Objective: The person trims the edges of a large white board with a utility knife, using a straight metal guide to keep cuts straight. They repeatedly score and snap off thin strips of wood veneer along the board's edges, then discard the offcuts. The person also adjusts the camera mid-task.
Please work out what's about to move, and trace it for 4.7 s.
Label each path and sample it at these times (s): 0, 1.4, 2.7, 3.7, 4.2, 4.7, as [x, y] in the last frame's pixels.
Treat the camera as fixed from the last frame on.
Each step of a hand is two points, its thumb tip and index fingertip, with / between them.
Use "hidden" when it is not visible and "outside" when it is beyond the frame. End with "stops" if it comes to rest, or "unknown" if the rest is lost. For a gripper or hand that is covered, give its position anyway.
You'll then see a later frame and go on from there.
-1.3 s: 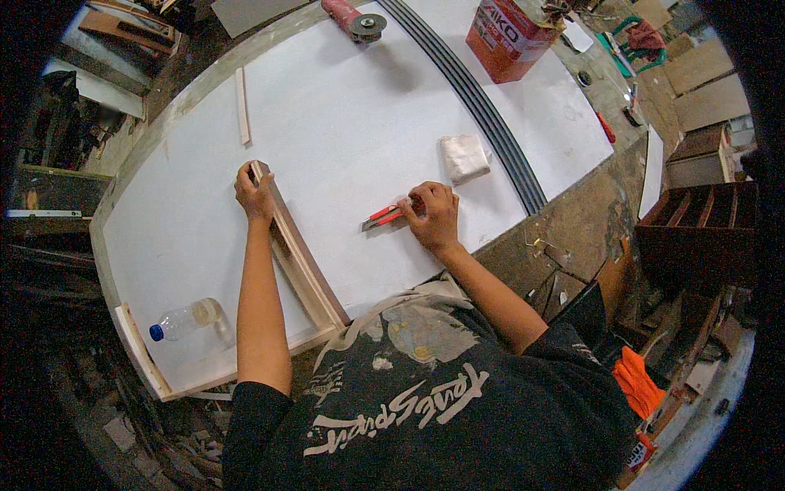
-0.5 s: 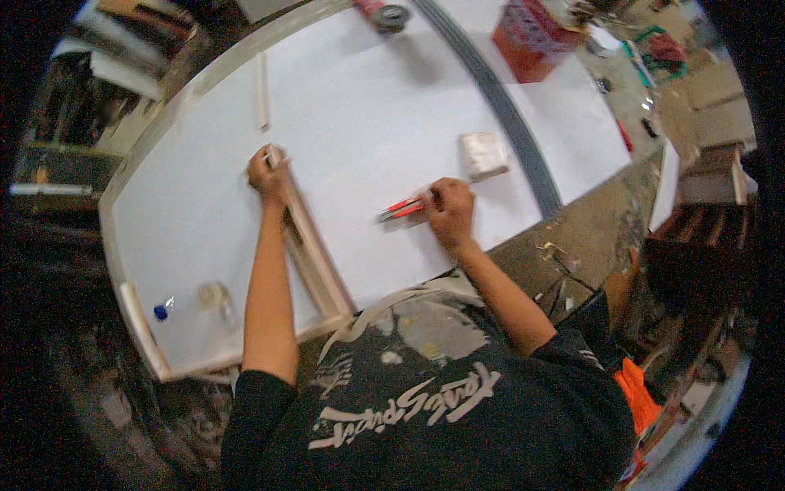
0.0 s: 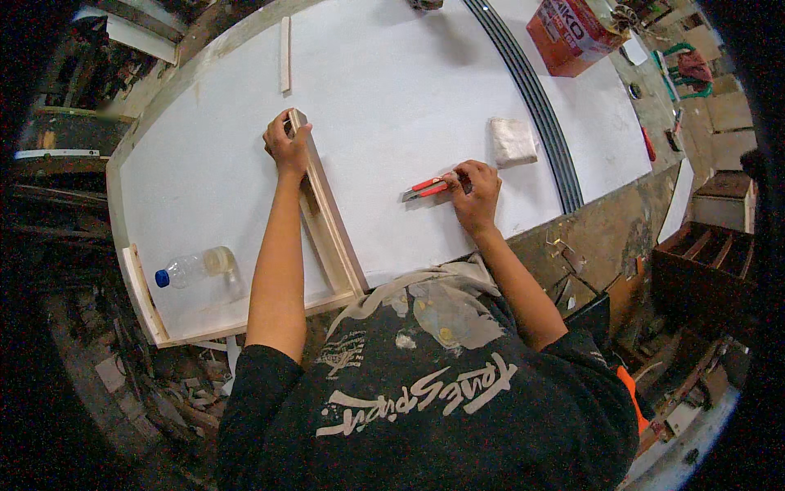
red utility knife: [429, 188] [427, 178] [424, 176] [443, 178] [453, 177] [453, 189]
U-shaped wooden frame: [240, 328] [237, 327] [244, 319] [219, 316] [264, 296] [265, 302]
left hand: [309, 126]/[291, 111] [308, 124]/[290, 109] [311, 126]/[292, 110] [316, 123]/[297, 107] [324, 119]/[301, 106] [363, 292]/[333, 263]
right hand: [448, 177]/[457, 171] [445, 202]/[439, 191] [429, 215]/[431, 197] [435, 207]/[438, 203] [443, 197]/[455, 201] [447, 200]/[455, 197]

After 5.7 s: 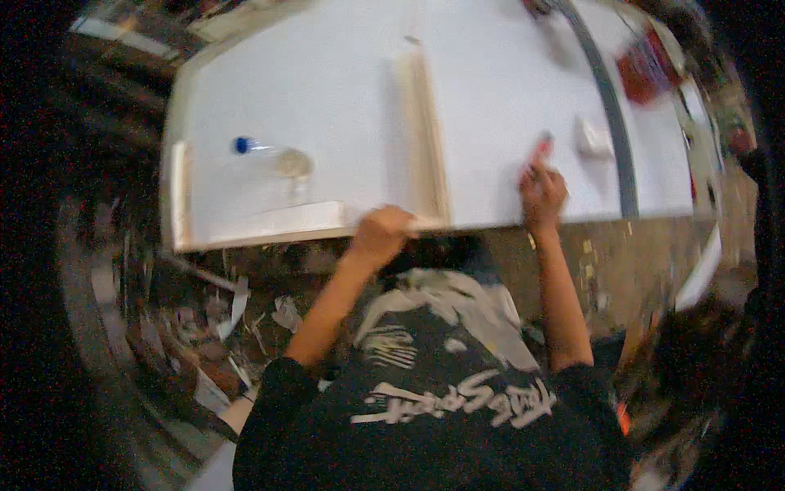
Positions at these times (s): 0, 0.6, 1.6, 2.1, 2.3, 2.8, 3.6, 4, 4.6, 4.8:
red utility knife: [538, 157] [391, 246] [187, 303] [156, 262] [152, 242] [146, 235] [147, 278] [150, 302] [162, 328] [173, 322]
U-shaped wooden frame: [307, 234] [275, 225] [275, 225] [275, 225] [275, 225] [275, 225] [275, 225] [275, 225] [272, 221] [266, 223]
left hand: [416, 235]/[411, 220] [374, 272]/[386, 243] [188, 312]/[200, 297] [156, 272]/[169, 262] [151, 253]/[167, 248] [145, 246]/[160, 246] [143, 272]/[157, 278] [153, 263]/[158, 251] [184, 209]/[186, 209] [180, 213]/[181, 212]
right hand: [527, 176]/[533, 164] [417, 278]/[416, 260] [200, 325]/[194, 315] [166, 288]/[156, 279] [157, 273]/[147, 263] [142, 252]/[137, 247] [144, 280]/[153, 277] [150, 300]/[156, 296] [164, 326]/[169, 323] [171, 320]/[178, 319]

